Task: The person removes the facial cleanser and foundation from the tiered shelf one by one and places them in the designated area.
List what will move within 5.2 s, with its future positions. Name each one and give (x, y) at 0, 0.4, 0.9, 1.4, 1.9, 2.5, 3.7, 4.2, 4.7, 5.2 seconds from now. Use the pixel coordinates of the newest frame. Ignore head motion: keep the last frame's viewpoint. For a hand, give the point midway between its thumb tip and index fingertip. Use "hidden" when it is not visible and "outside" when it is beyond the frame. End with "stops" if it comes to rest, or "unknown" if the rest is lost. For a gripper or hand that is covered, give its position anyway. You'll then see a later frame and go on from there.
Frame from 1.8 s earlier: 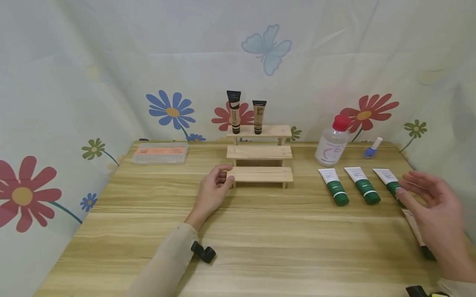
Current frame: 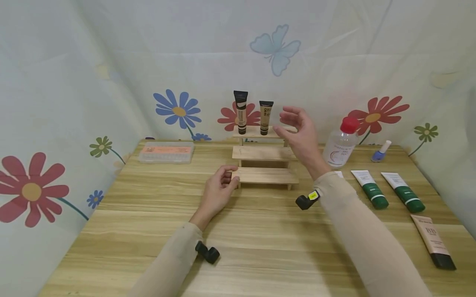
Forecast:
small tan foundation tube with black cap: (266, 117) (266, 117) (266, 118) (268, 119) (280, 125) (318, 137) (386, 193) (394, 220) (392, 229) (391, 230)
right hand: (273, 118) (263, 116) (260, 117) (263, 119) (275, 124) (311, 135) (376, 190) (383, 212) (387, 221) (383, 221)

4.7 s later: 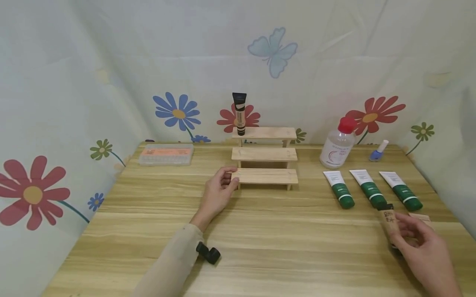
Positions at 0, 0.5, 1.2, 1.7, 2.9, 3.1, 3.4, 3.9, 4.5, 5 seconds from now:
right hand: (385, 219) (382, 220) (390, 220) (380, 202) (281, 122) (269, 117) (257, 113) (243, 112) (235, 113) (235, 115)

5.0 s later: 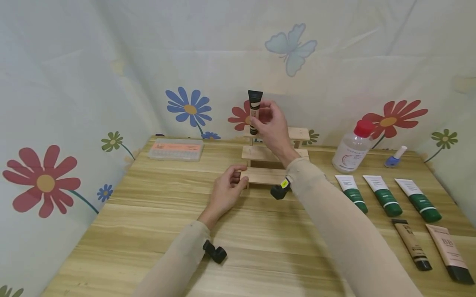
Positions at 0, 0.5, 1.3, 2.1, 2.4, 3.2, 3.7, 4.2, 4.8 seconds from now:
slim beige and black foundation tube: (254, 112) (266, 112) (310, 125) (360, 156) (371, 171) (377, 220) (375, 238) (372, 241) (373, 243)
right hand: (248, 113) (260, 112) (301, 126) (351, 154) (358, 169) (367, 214) (365, 225) stops

